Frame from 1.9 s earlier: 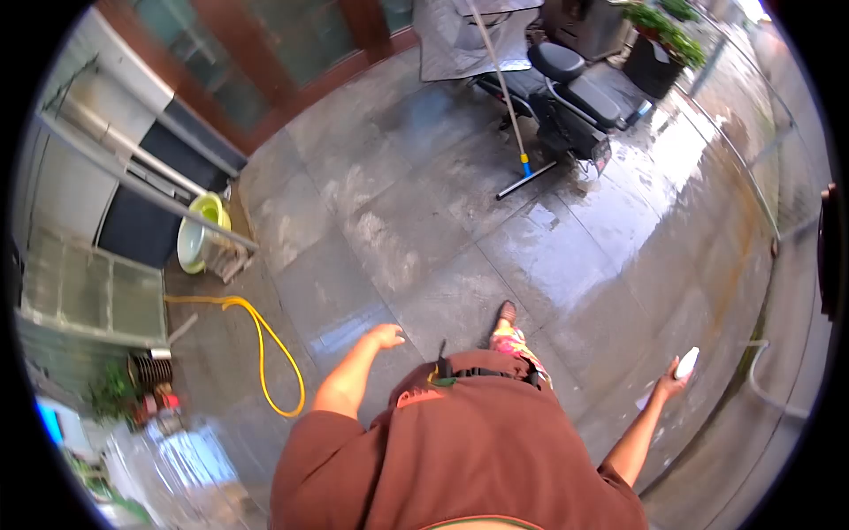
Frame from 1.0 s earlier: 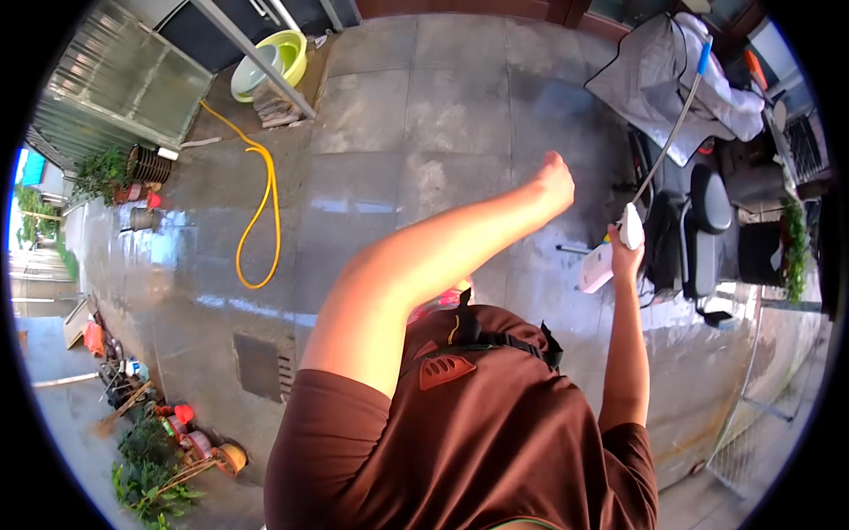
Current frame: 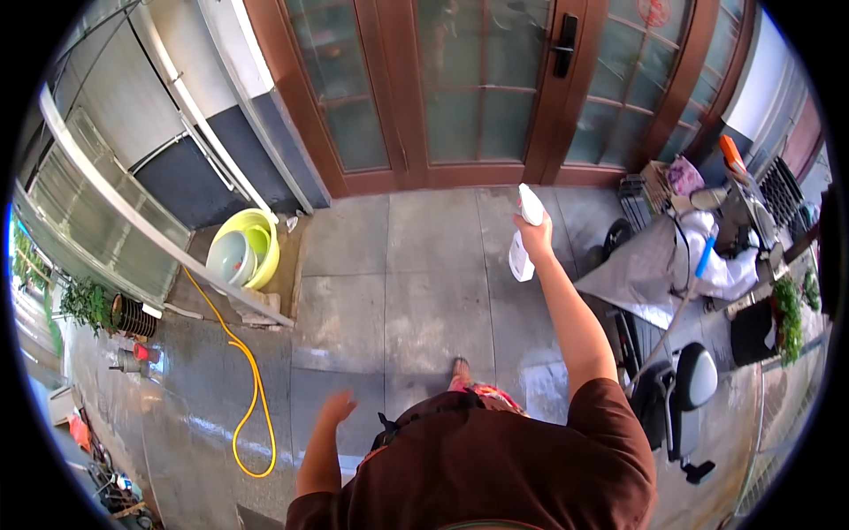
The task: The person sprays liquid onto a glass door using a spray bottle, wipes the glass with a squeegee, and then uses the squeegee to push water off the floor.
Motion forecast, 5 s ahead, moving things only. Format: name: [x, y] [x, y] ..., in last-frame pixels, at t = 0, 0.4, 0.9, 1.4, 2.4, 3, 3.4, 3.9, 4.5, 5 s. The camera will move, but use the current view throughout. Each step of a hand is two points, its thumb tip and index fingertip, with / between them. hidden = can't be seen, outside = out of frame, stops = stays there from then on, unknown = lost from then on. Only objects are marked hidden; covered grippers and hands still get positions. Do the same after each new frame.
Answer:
white spray bottle: [525, 236] [487, 83] [460, 42] [505, 61] [519, 97] [526, 69] [585, 100] [636, 72] [623, 120] [616, 118]
left hand: [356, 404]/[350, 391] [364, 397]/[355, 396] [346, 275]/[340, 276] [365, 253]/[357, 255] [392, 254]/[385, 260] [410, 204]/[404, 205] [440, 199]/[433, 202] [487, 171]/[480, 172] [486, 189]/[477, 190] [478, 181]/[470, 181]
right hand: [515, 217]/[523, 202] [477, 66]/[484, 57] [450, 24]/[456, 24] [493, 45]/[500, 43] [510, 87]/[516, 84] [519, 70]/[525, 68] [581, 87]/[585, 85] [631, 57]/[634, 57] [616, 106]/[620, 107] [608, 107]/[612, 106]

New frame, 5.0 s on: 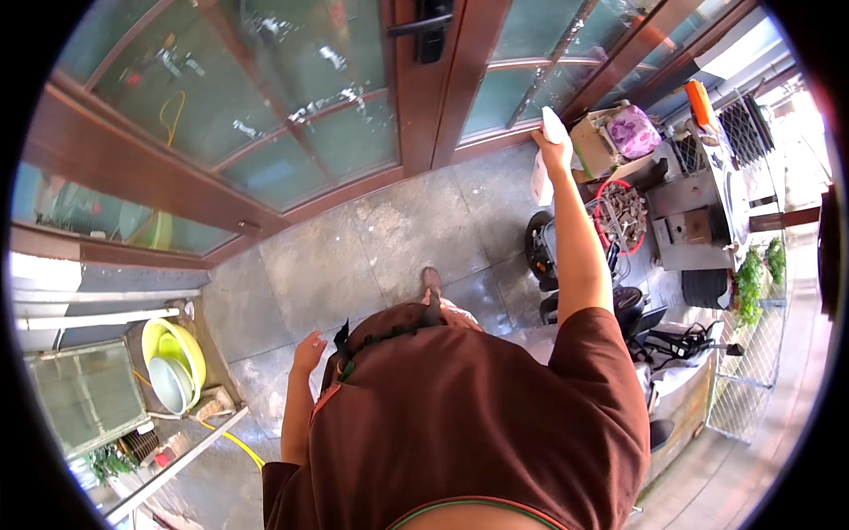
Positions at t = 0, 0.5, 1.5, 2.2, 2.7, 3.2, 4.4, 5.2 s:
white spray bottle: [547, 156] [422, 286] [293, 464] [350, 476] [469, 433] [567, 467] [605, 361] [602, 366]
long-handled squeegee with blue grip: hidden hidden [585, 400] [585, 400] [585, 400] [585, 400] [582, 409] [581, 420]
left hand: [327, 341]/[320, 332] [287, 396]/[281, 387] [316, 474]/[302, 466] [360, 493]/[349, 483] [474, 456]/[470, 444] [556, 475]/[571, 466] [600, 411]/[598, 405] [601, 429]/[602, 424]
right hand: [534, 131]/[541, 125] [402, 279]/[413, 273] [283, 494]/[282, 478] [414, 491]/[427, 481] [524, 487]/[532, 478] [562, 478]/[572, 474] [605, 362]/[615, 363] [589, 393]/[596, 392]

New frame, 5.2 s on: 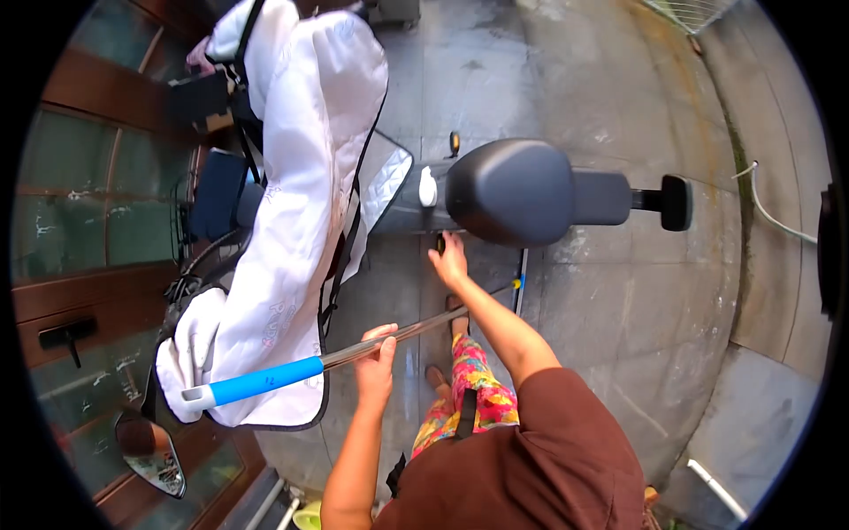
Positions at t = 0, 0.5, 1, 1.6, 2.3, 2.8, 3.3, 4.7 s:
long-handled squeegee with blue grip: [391, 337] [464, 376] [521, 483] [447, 519] [275, 479] [189, 465] [222, 437] [207, 454]
left hand: [394, 339]/[391, 329] [498, 425]/[491, 410] [523, 471]/[526, 453] [402, 497]/[418, 498] [266, 498]/[268, 497] [187, 491]/[178, 486] [223, 468]/[216, 464] [205, 481]/[202, 479]
right hand: [430, 251]/[445, 231] outside outside unknown

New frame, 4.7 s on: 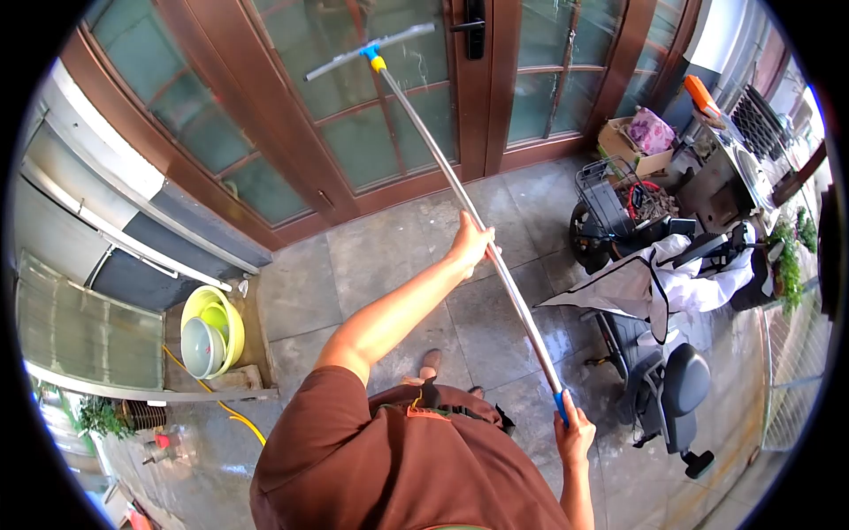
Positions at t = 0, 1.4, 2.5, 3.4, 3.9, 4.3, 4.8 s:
long-handled squeegee with blue grip: [478, 223] [478, 251] [469, 261] [452, 199] [464, 236] [456, 274] [442, 199]
left hand: [491, 230]/[479, 222] [487, 254]/[471, 240] [481, 266]/[473, 263] [467, 210]/[435, 183] [480, 256]/[452, 230] [465, 279]/[447, 262] [463, 223]/[431, 198]
right hand: [559, 415]/[567, 392] [545, 414]/[552, 391] [525, 417]/[531, 395] [523, 390]/[530, 371] [527, 412]/[534, 391] [512, 421]/[515, 398] [523, 399]/[529, 379]

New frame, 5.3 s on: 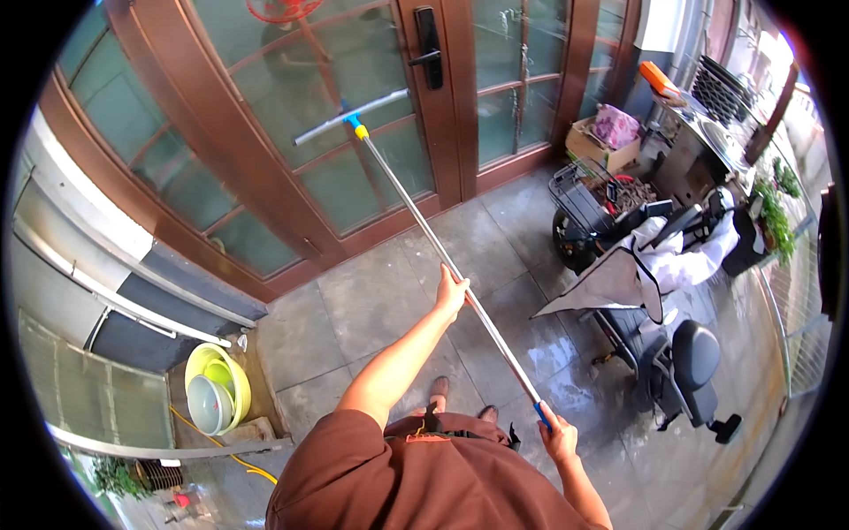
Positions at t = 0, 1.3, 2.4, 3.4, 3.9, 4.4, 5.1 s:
long-handled squeegee with blue grip: [454, 270] [572, 160] [570, 132] [564, 182] [575, 146] [563, 181] [563, 180]
left hand: [466, 281]/[442, 263] [567, 173]/[575, 161] [574, 141]/[575, 137] [559, 196]/[560, 195] [576, 162]/[575, 156] [559, 197]/[562, 194] [558, 195]/[561, 193]
right hand: [540, 426]/[544, 405] [570, 326]/[588, 301] [568, 288]/[579, 266] [581, 305]/[586, 282] [577, 293]/[587, 270] [577, 318]/[584, 295] [573, 317]/[580, 293]

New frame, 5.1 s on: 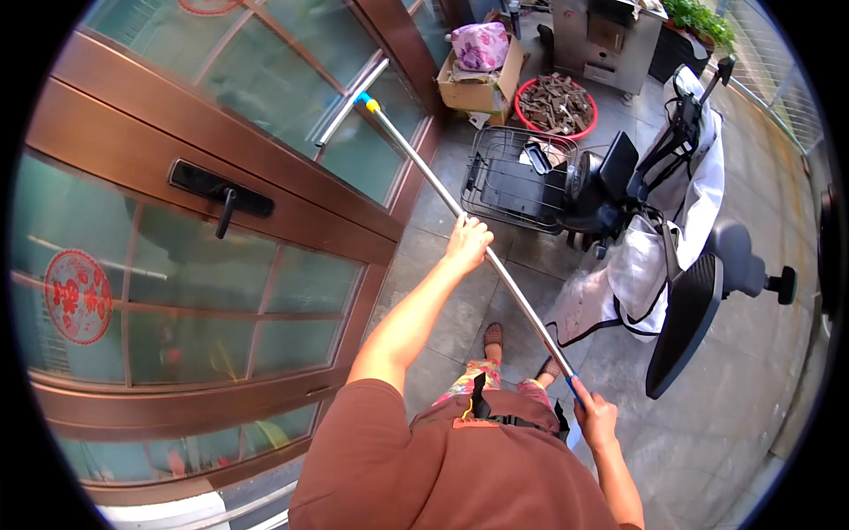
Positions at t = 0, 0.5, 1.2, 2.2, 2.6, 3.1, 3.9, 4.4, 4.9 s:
long-handled squeegee with blue grip: [475, 236] [451, 224] [475, 232] [467, 224] [473, 243] [466, 235] [460, 213] [483, 264] [461, 239]
left hand: [482, 248]/[484, 244] [478, 243]/[469, 237] [480, 240]/[482, 232] [485, 246]/[483, 241] [481, 257]/[482, 252] [475, 249]/[477, 243] [471, 237]/[473, 229] [493, 283]/[494, 276] [481, 262]/[481, 259]
right hand: [579, 402]/[575, 381] [581, 403]/[579, 383] [556, 376]/[549, 351] [564, 396]/[556, 376] [547, 382]/[537, 359] [543, 372]/[528, 345] [586, 406]/[580, 389] [579, 415]/[574, 391] [576, 411]/[575, 390]

